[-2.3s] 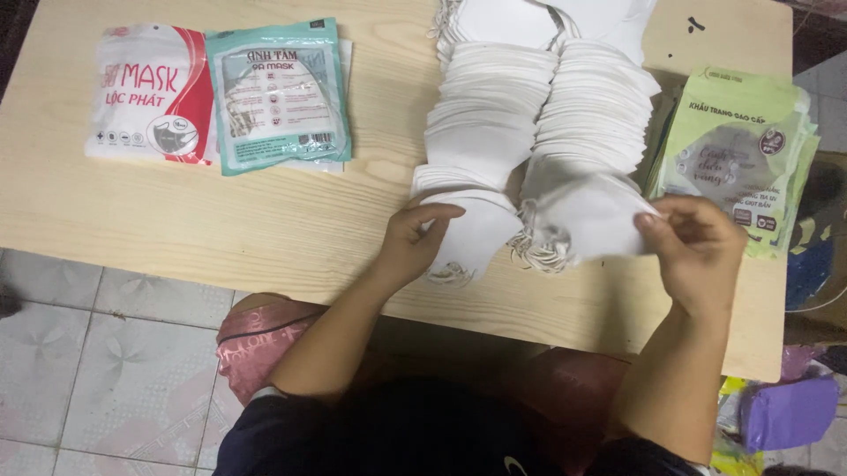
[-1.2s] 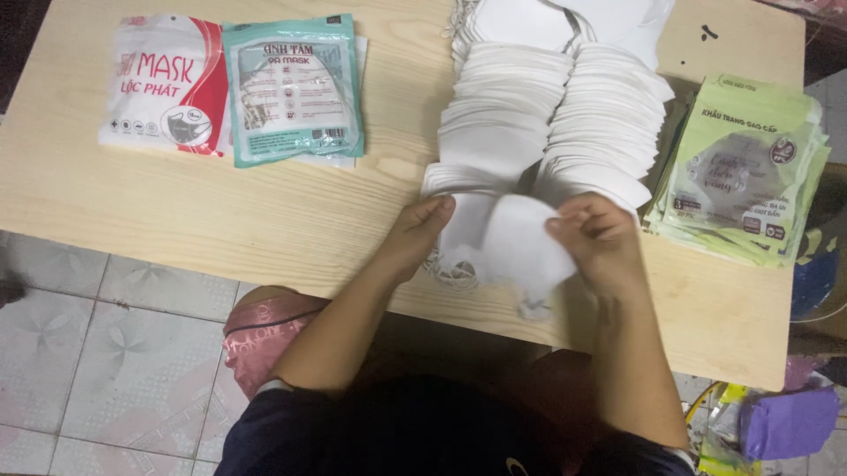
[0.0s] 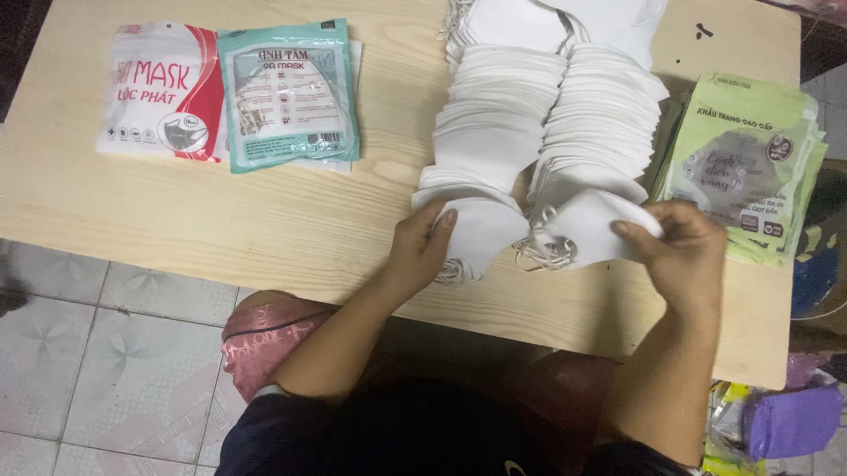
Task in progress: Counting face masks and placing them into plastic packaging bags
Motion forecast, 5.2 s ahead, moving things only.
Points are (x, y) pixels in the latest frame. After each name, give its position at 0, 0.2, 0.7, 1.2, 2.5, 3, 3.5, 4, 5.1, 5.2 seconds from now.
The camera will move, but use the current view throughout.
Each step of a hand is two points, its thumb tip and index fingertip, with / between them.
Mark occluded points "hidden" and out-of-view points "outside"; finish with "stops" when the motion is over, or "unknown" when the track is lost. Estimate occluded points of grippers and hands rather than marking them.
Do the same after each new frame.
stack of white face masks: (476, 234) (477, 235) (466, 245) (471, 240) (472, 239) (466, 246) (483, 246) (479, 239) (465, 248) (465, 248)
white face mask: (596, 227) (591, 262) (504, 250) (537, 258) hidden hidden hidden hidden hidden hidden
white face mask: hidden hidden hidden hidden (578, 219) (505, 260) hidden hidden hidden hidden
white face mask: hidden hidden hidden hidden hidden hidden hidden (572, 221) (499, 255) (497, 255)
left hand: (451, 213)/(463, 213) (450, 213)/(465, 211) (463, 219)/(484, 229) (451, 213)/(468, 213) (449, 209)/(462, 202) (462, 219)/(480, 215) (455, 216)/(468, 207) (450, 211)/(461, 207) (458, 214)/(475, 211) (459, 216)/(476, 213)
right hand: (617, 225)/(639, 217) (617, 253)/(635, 225) (521, 242)/(527, 227) (552, 243)/(564, 223) (591, 208)/(603, 205) (513, 244)/(520, 231) (569, 211)/(587, 189) (596, 207)/(603, 204) (525, 230)/(529, 220) (518, 231)/(523, 221)

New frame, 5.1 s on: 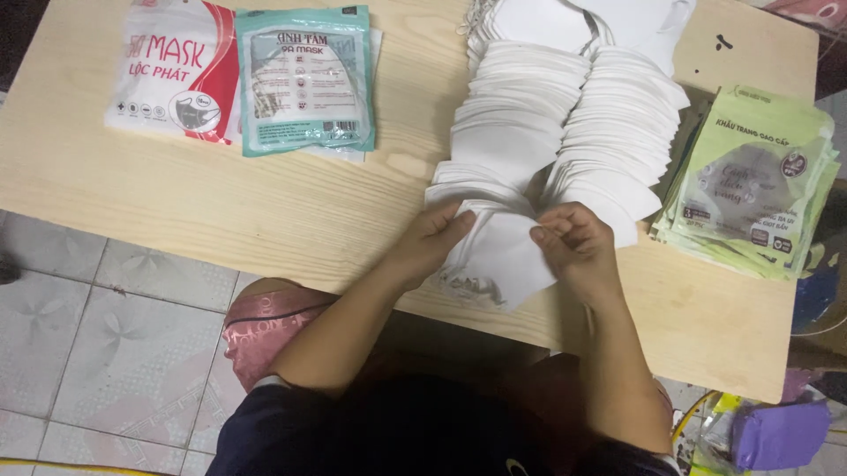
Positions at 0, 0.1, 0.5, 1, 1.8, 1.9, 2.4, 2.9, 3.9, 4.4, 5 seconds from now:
stack of white face masks: (476, 247) (477, 247) (475, 241) (480, 248) (491, 234) (492, 236) (478, 250) (503, 251) (476, 246) (501, 244) (492, 238)
white face mask: (511, 257) (509, 256) (515, 236) (493, 251) hidden hidden hidden hidden hidden hidden hidden
white face mask: hidden hidden hidden hidden (578, 227) (587, 228) (514, 255) hidden hidden hidden hidden
left hand: (472, 213)/(489, 211) (474, 215)/(490, 213) (464, 208)/(479, 200) (467, 211)/(482, 198) (462, 199)/(474, 196) (462, 208)/(476, 201) (467, 215)/(487, 210) (475, 221)/(490, 215) (467, 209)/(486, 209) (470, 214)/(482, 209) (462, 218)/(471, 188)
right hand: (538, 232)/(542, 222) (531, 233)/(536, 224) (554, 215)/(559, 205) (512, 227)/(513, 213) (612, 220)/(621, 221) (627, 221)/(633, 224) (542, 248)/(546, 237) (545, 232)/(554, 224) (546, 242)/(559, 229) (589, 206)/(610, 194) (655, 205)/(669, 212)

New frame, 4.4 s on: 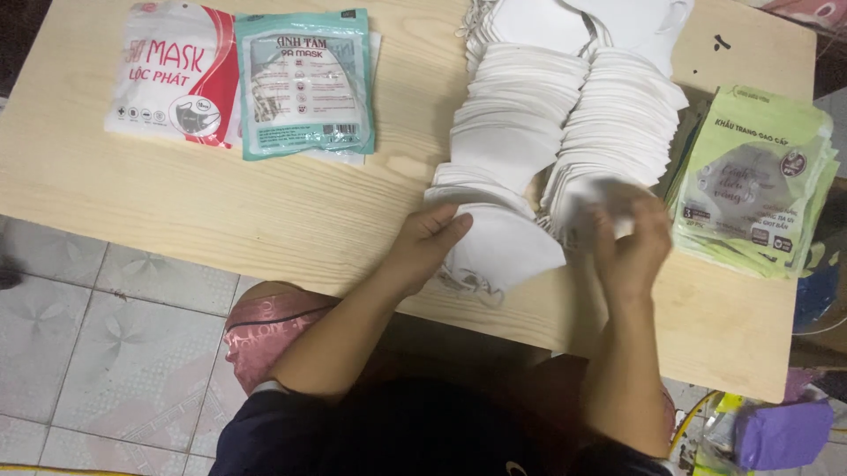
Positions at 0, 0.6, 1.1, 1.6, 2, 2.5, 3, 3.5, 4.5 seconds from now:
stack of white face masks: (500, 246) (491, 240) (469, 244) (472, 243) (480, 249) (439, 203) (432, 192) (459, 206) (487, 234)
thick bunch of white face masks: hidden hidden hidden hidden hidden (485, 235) (490, 240) (591, 248) (580, 243)
white face mask: hidden (609, 206) (522, 246) (548, 229) (510, 244) hidden hidden hidden hidden
left hand: (468, 216)/(481, 211) (461, 220)/(470, 190) (458, 199)/(476, 203) (458, 205)/(473, 201) (457, 215)/(475, 209) (374, 176)/(386, 161) (359, 175)/(368, 158) (410, 187)/(418, 173) (468, 217)/(477, 201)
right hand: (588, 207)/(609, 195) (653, 206)/(667, 213) (566, 232)/(576, 224) (595, 224)/(604, 222) (551, 230)/(558, 229) (488, 234)/(516, 180) (480, 245)/(513, 187) (600, 254)/(624, 205) (598, 225)/(619, 228)

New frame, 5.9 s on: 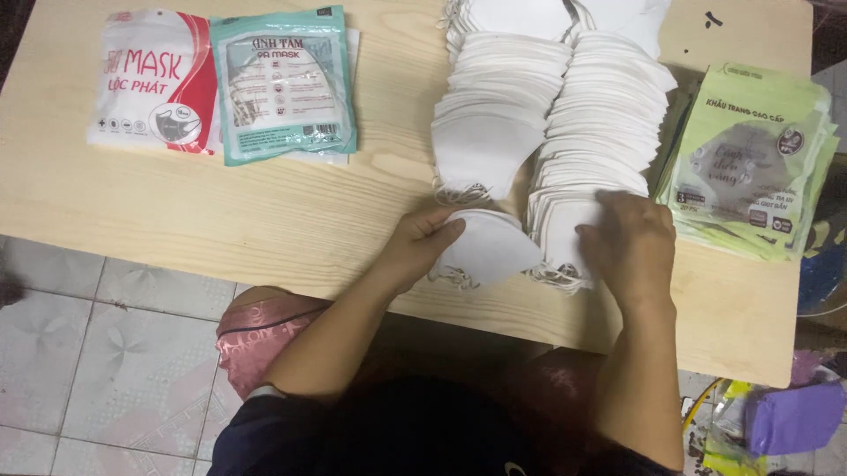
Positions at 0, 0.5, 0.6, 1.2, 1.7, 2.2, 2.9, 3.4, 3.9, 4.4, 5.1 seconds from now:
stack of white face masks: (487, 246) (485, 246) (484, 246) (479, 239) (469, 254) (467, 244) (491, 248) (480, 245) (475, 254) (489, 249) (487, 248)
white face mask: hidden (579, 238) (581, 237) (571, 284) (495, 258) (520, 266) hidden hidden hidden hidden hidden
white face mask: hidden hidden hidden hidden hidden hidden hidden (582, 238) (499, 266) hidden hidden
right hand: (583, 230)/(597, 197) (606, 221)/(617, 216) (609, 221)/(620, 215) (605, 252)/(618, 242) (515, 237)/(518, 228) (537, 242)/(541, 234) (564, 221)/(574, 207) (610, 226)/(624, 226) (507, 247)/(515, 233) (560, 226)/(568, 213) (611, 224)/(616, 204)

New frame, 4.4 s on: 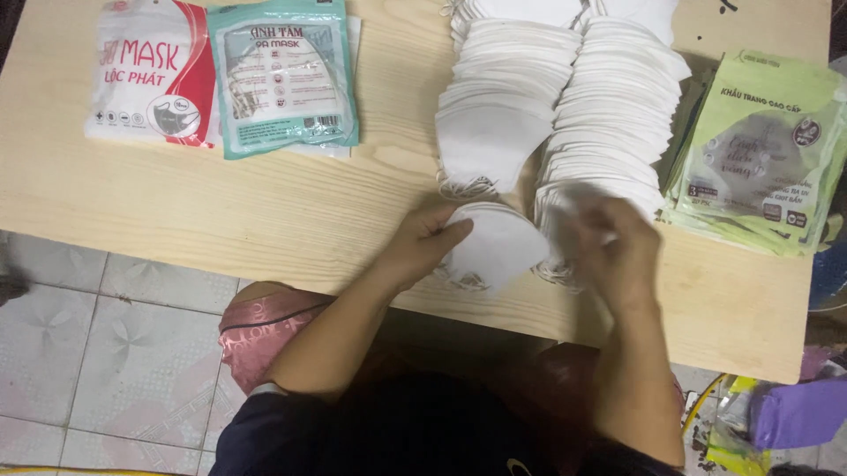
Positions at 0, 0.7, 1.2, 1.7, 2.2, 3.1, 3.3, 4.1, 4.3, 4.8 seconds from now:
stack of white face masks: (495, 245) (492, 244) (480, 237) (479, 245) (492, 244) (471, 239) (478, 246) (492, 243) stops
white face mask: hidden (585, 228) (584, 236) (498, 254) hidden hidden hidden hidden hidden hidden
white face mask: hidden hidden hidden hidden hidden hidden hidden (581, 225) (590, 223) (602, 219)
left hand: (473, 221)/(485, 215) (466, 221)/(480, 217) (463, 216)/(474, 199) (471, 221)/(483, 215) (467, 218)/(478, 209) (464, 216)/(474, 207) (472, 222)/(483, 213) (468, 217)/(477, 212) (465, 217)/(477, 205) (464, 216)/(473, 199)
right hand: (568, 221)/(576, 209) (620, 219)/(626, 199) (625, 219)/(639, 220) (522, 234)/(526, 223) (601, 218)/(625, 194) (522, 252)/(534, 224) (507, 249)/(519, 222) (610, 214)/(625, 196) (626, 210)/(630, 190) (643, 201)/(659, 204)

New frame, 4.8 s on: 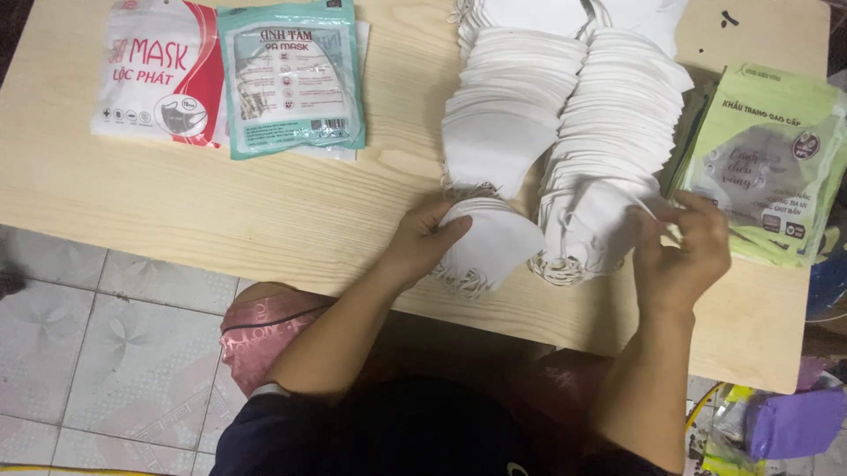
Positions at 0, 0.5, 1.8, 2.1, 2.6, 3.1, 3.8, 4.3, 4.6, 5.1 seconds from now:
stack of white face masks: (490, 243) (477, 243) (491, 239) (487, 244) (499, 226) (494, 197) (485, 176) stops
white face mask: (603, 225) (517, 257) hidden hidden hidden hidden hidden hidden hidden hidden
white face mask: hidden hidden (571, 249) (503, 256) hidden hidden hidden hidden hidden hidden
white face mask: hidden hidden hidden hidden hidden hidden (581, 256) (516, 264) (514, 267) hidden
thin stack of white face masks: hidden hidden hidden hidden hidden hidden (488, 215) (489, 251) (496, 256) (498, 251)
left hand: (468, 219)/(478, 203) (472, 218)/(481, 211) (463, 218)/(486, 217) (479, 223)/(489, 208) (461, 200)/(474, 197) (461, 172)/(471, 165) (447, 200)/(462, 195) (476, 221)/(499, 223) (479, 234)/(497, 234) (466, 227)/(480, 230)
right hand: (645, 208)/(660, 211) (531, 240)/(544, 228) (604, 227)/(620, 223) (520, 237)/(529, 227) (600, 222)/(624, 197) (599, 222)/(623, 206) (602, 241)/(617, 232) (531, 247)/(539, 237) (523, 245)/(533, 236) (605, 225)/(622, 199)

